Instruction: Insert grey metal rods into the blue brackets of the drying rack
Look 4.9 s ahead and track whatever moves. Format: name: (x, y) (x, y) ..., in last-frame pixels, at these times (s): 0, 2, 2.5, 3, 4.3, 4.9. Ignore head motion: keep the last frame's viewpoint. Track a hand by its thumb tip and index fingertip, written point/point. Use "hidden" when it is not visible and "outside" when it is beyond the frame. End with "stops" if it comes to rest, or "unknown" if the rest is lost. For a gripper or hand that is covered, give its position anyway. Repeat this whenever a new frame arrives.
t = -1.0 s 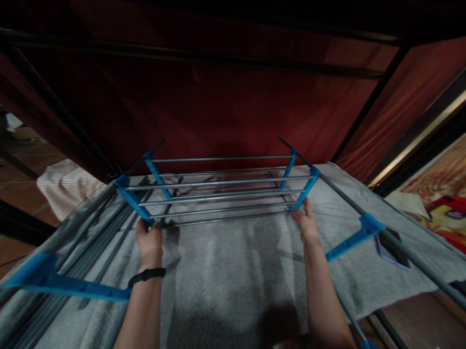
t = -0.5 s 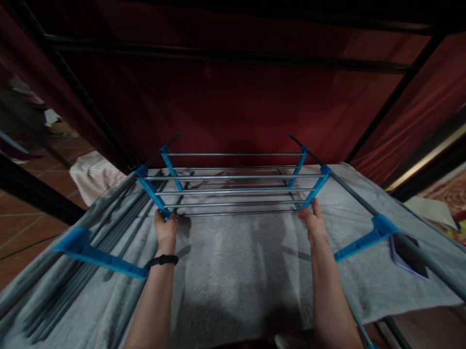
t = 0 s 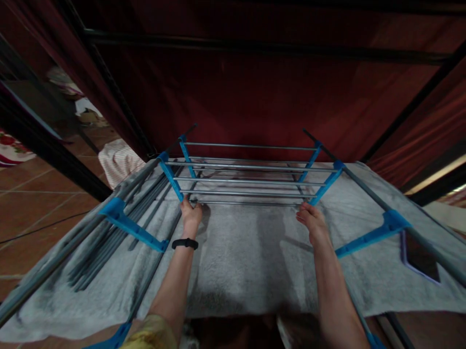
right hand: (301, 211)/(302, 206) (267, 245)/(265, 238) (264, 243)/(259, 236) (279, 254)/(274, 239) (297, 227)/(298, 227) (300, 228)/(301, 226)

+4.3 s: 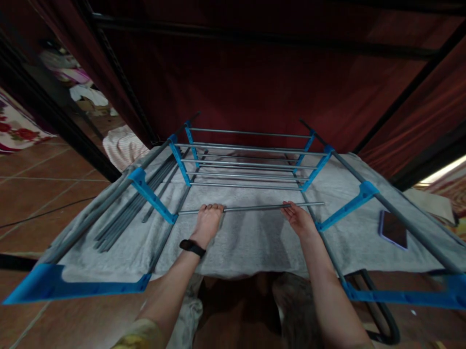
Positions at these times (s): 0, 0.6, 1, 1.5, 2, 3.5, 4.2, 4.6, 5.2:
grey metal rod: (252, 207) (252, 207) (247, 208) (248, 209) (248, 213) (244, 219) (249, 216) (251, 208) (252, 205)
left hand: (215, 213)/(222, 212) (219, 210)/(225, 209) (213, 213)/(223, 207) (227, 213)/(231, 210) (232, 216)/(234, 214) (238, 224)/(241, 221) (228, 219)/(233, 219) (221, 209)/(225, 208) (219, 206)/(221, 196)
right hand: (290, 204)/(291, 203) (293, 205)/(293, 203) (297, 206)/(298, 204) (296, 203)/(298, 203) (305, 206)/(307, 207) (306, 215)/(307, 214) (310, 215)/(310, 212) stops

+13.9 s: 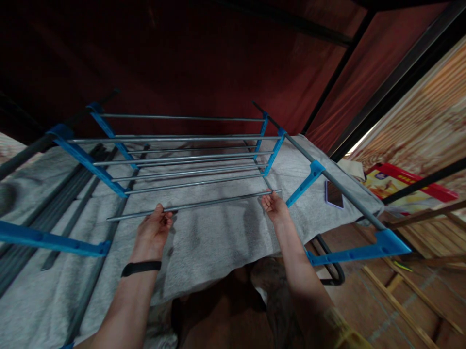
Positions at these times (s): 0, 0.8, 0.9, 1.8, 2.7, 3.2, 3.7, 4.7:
grey metal rod: (204, 204) (211, 203) (212, 202) (227, 202) stops
left hand: (163, 209)/(161, 211) (148, 215)/(152, 211) (149, 213)/(152, 211) (155, 212)/(151, 214) (160, 212)/(150, 210) (156, 217)/(149, 210) unknown

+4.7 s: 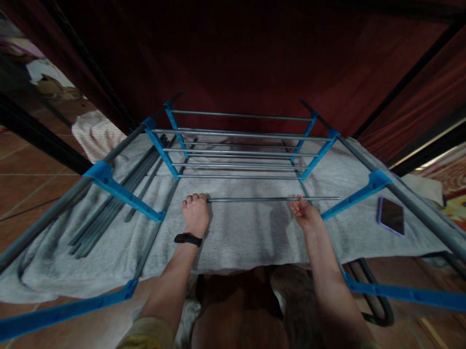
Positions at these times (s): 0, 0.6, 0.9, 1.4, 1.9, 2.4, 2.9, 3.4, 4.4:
grey metal rod: (262, 199) (260, 199) (257, 199) (248, 199) (240, 197) (235, 198) (234, 199) (236, 199) (239, 199)
left hand: (200, 204)/(205, 202) (208, 204)/(213, 202) (211, 205)/(217, 203) (221, 202)/(224, 200) (208, 203)/(215, 197) (205, 203)/(211, 197) (215, 201)/(216, 198) (220, 201)/(220, 199) (224, 202)/(223, 201)
right hand: (300, 200)/(300, 197) (296, 198)/(296, 197) (293, 198)/(294, 197) (291, 197)/(293, 196) (302, 197)/(303, 196) (308, 199)/(308, 197) (307, 197)/(307, 198) (304, 197)/(305, 196) (303, 195)/(304, 196)

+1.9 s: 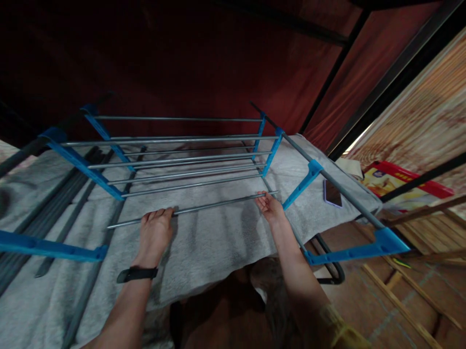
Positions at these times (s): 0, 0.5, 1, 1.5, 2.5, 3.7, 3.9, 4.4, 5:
grey metal rod: (204, 207) (199, 209) (198, 210) (199, 209) (203, 209) (212, 208) (214, 206) (215, 208) (217, 202)
left hand: (166, 222)/(175, 213) (162, 222)/(170, 214) (176, 218)/(176, 214) (181, 216)/(181, 214) (186, 216)/(185, 215) (193, 217)/(193, 214) (194, 218)/(195, 215) (202, 219)/(201, 218) (203, 217)/(201, 217)
right hand: (265, 194)/(265, 193) (270, 194)/(269, 193) (269, 193)/(269, 193) (266, 193)/(267, 193) (265, 192)/(266, 192) (258, 190)/(260, 190) (255, 191)/(258, 189) (252, 189)/(252, 188) (242, 191)/(241, 190)

